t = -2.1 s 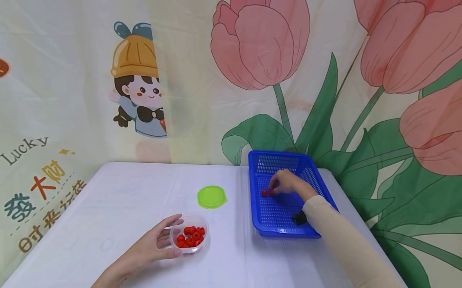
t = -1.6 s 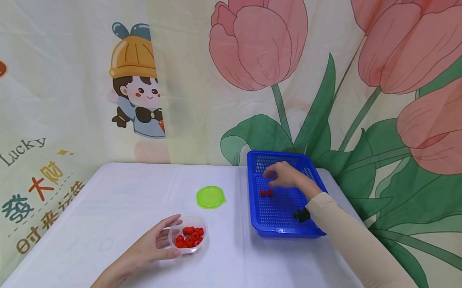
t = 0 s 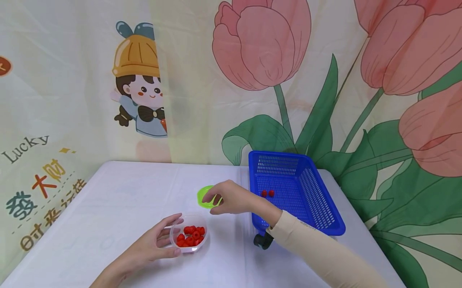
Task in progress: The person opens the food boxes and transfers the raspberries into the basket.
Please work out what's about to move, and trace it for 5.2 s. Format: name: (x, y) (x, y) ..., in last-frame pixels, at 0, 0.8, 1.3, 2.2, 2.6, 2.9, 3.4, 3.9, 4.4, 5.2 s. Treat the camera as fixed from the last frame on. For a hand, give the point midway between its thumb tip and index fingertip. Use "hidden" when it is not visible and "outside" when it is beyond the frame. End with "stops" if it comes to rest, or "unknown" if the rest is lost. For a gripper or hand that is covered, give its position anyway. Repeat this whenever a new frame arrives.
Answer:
red raspberry: hidden hidden hidden hidden hidden (193, 230) (194, 228) (196, 227) (220, 194) (265, 174)
right hand: (196, 207) (182, 219) (180, 225) (180, 231) (180, 231) (179, 231) (180, 229) (184, 228) (207, 197) (252, 175)

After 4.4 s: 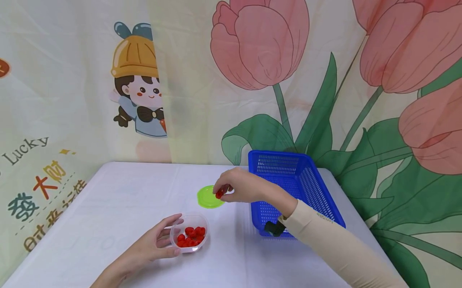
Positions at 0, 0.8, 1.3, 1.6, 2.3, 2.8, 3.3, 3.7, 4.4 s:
red raspberry: (219, 194) (265, 174) (274, 181) (277, 185) (277, 192) stops
right hand: (207, 197) (251, 175) (261, 182) (264, 185) (264, 192) (264, 187) (245, 180) (220, 189) (190, 215)

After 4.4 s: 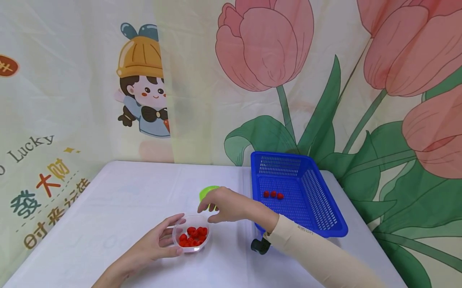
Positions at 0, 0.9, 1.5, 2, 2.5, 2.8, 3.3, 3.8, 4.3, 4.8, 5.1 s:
red raspberry: hidden hidden hidden hidden (197, 232) (197, 231) (201, 227) (224, 203) (254, 180) (273, 177) (282, 182)
right hand: (193, 215) (184, 227) (182, 232) (182, 233) (183, 234) (183, 231) (189, 228) (211, 203) (241, 180) (260, 176) (268, 180)

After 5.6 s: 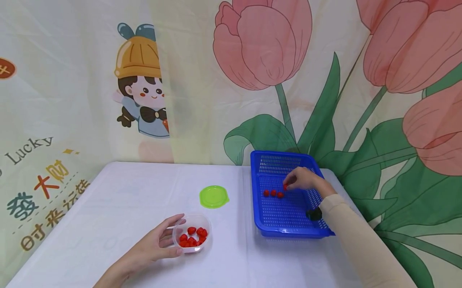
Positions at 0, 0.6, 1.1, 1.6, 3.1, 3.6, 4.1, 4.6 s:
right hand: (273, 186) (274, 191) (275, 192) (273, 187) (200, 211) (186, 223) (182, 232) (182, 236)

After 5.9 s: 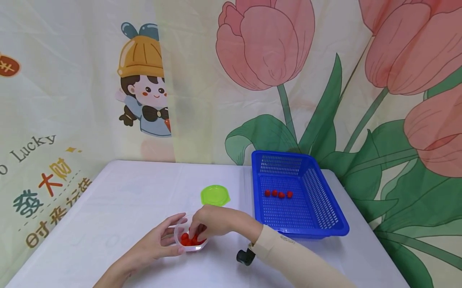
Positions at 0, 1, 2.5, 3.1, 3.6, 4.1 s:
red raspberry: (195, 238) (242, 190) (293, 184) (294, 191) (297, 195) (297, 196)
right hand: (184, 236) (230, 191) (280, 186) (282, 191) (284, 194) (281, 185)

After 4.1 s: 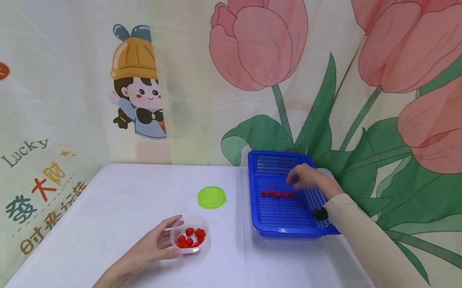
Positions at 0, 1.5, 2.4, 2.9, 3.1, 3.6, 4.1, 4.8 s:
right hand: (277, 185) (189, 220) (181, 230) (180, 235) (180, 236) stops

